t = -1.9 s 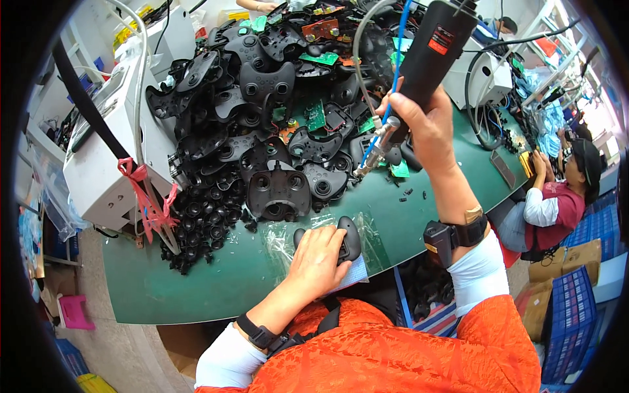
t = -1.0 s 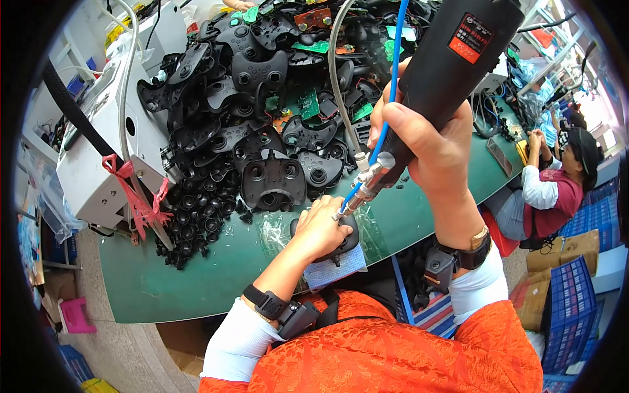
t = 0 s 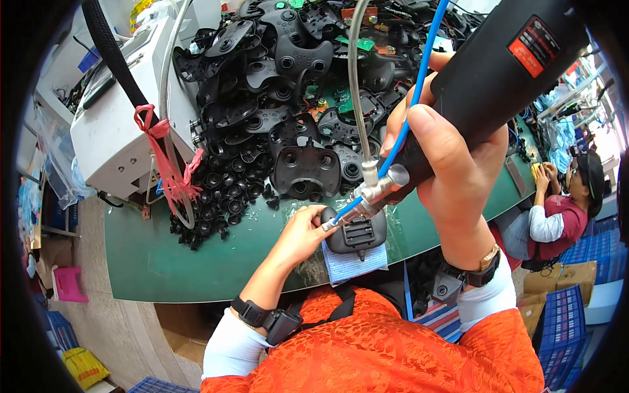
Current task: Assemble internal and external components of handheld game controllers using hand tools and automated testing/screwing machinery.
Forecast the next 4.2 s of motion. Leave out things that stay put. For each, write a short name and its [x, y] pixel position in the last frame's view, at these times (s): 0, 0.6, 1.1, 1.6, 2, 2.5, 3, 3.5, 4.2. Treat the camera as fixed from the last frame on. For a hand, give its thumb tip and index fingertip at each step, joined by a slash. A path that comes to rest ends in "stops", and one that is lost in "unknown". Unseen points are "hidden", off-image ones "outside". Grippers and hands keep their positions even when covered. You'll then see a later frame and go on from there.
black electric screwdriver with blue hose: [472, 98] [460, 104] [480, 94] [477, 101] [477, 104] [464, 99] [433, 88] [421, 95] [506, 186]
left hand: [336, 228]/[327, 215] [340, 231]/[331, 220] [343, 222]/[335, 196] [336, 223]/[334, 207] [330, 225]/[328, 210] [341, 233]/[328, 208] [345, 233]/[329, 212] stops
right hand: [416, 110]/[423, 54] [413, 105]/[420, 63] [489, 46]/[457, 29] [486, 55]/[451, 52] [485, 58]/[461, 32] [440, 79]/[434, 41] [371, 99]/[385, 51] [345, 137]/[366, 88] [453, 189]/[471, 122]

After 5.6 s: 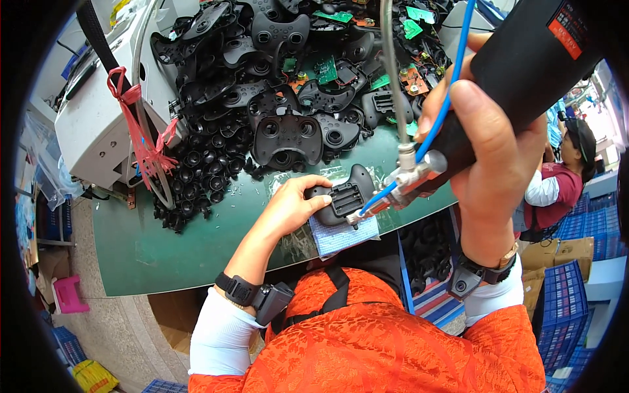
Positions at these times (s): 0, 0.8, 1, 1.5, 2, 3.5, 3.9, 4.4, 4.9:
black electric screwdriver with blue hose: [501, 90] [497, 82] [503, 78] [526, 89] [505, 71] [543, 73] [545, 75] [545, 75] [542, 65]
left hand: [328, 201]/[328, 187] [350, 223]/[354, 183] [342, 228]/[351, 181] [341, 228]/[350, 180] [343, 228]/[342, 172] [135, 173]/[130, 177] [140, 168]/[132, 173] [138, 169]/[128, 172] [140, 165]/[132, 168]
right hand: [470, 86]/[466, 33] [478, 54]/[475, 23] [474, 64]/[471, 30] [511, 62]/[500, 30] [457, 71]/[462, 37] [520, 61]/[520, 37] [521, 61]/[520, 39] [520, 63]/[517, 39] [519, 51]/[513, 27]

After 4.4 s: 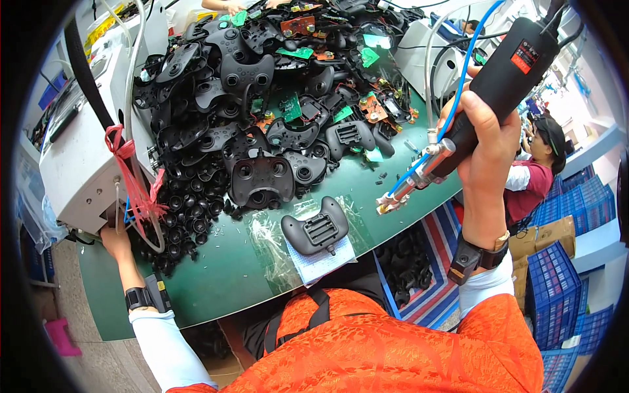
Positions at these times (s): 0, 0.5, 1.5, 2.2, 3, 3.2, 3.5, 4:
black electric screwdriver with blue hose: [491, 98] [487, 88] [465, 91] [458, 89] [461, 90] [460, 86] [463, 89] [453, 81]
white hinged screw feeder cover: [77, 162] [77, 162] [72, 159] [42, 123] [55, 86] stops
left hand: [119, 211]/[109, 214] [120, 208]/[113, 210] [101, 190]/[76, 149] unknown
right hand: [467, 93]/[465, 67] [465, 84]/[462, 57] [447, 102]/[451, 80] [440, 100]/[448, 77] [437, 104]/[446, 81] [433, 104]/[443, 80] [436, 108]/[443, 83] [422, 101]/[431, 77]

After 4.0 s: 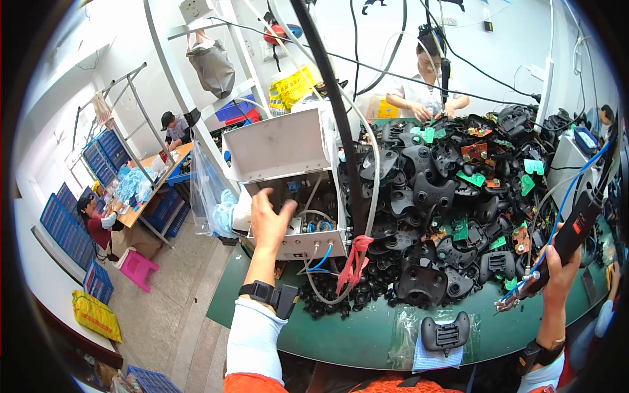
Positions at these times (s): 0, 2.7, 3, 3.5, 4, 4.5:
black electric screwdriver with blue hose: [567, 241] [537, 211] [537, 211] [537, 211] [537, 211] hidden
small screwdriver with clear blue handle: [545, 281] [545, 281] [545, 281] [506, 302] [429, 278] hidden
left hand: [284, 206]/[269, 193] [214, 307]/[218, 298] unknown
right hand: [551, 247]/[562, 224] [563, 295]/[565, 295] [552, 278]/[554, 280] [519, 289]/[515, 290] [432, 282]/[438, 277] [371, 192]/[376, 186]

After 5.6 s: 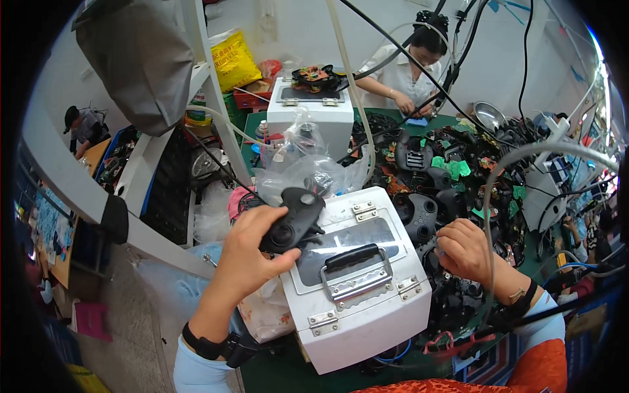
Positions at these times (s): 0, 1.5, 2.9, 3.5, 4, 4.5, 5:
small screwdriver with clear blue handle: [432, 251] [443, 229] [429, 235] [410, 253] [403, 257] [389, 262] [412, 248]
clear plastic hopper lid: [344, 249] [351, 253] [327, 189] stops
left hand: [298, 257]/[288, 209] [331, 299]/[334, 274] [269, 204]/[293, 216] [290, 216]/[301, 226] [290, 220]/[298, 224] stops
right hand: [442, 253]/[441, 244] [456, 221]/[454, 213] [431, 219]/[435, 210] [414, 251]/[415, 239] [410, 254]/[408, 240] [399, 264]/[389, 252] [416, 244]/[404, 231]

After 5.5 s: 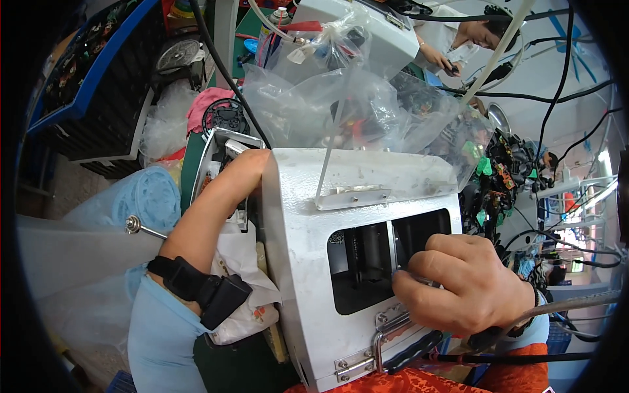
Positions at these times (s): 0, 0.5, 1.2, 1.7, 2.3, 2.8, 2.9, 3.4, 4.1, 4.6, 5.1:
small screwdriver with clear blue handle: [405, 273] hidden hidden [371, 279] hidden hidden hidden hidden hidden hidden [392, 260]
right hand: [417, 296]/[406, 282] [405, 296]/[400, 281] [405, 293]/[400, 276] [403, 304]/[404, 290] [407, 290]/[405, 277] [411, 285]/[408, 271] [408, 285]/[409, 273] [398, 277]/[406, 267] [400, 286]/[398, 275] [388, 282]/[393, 270] [409, 279]/[403, 268]

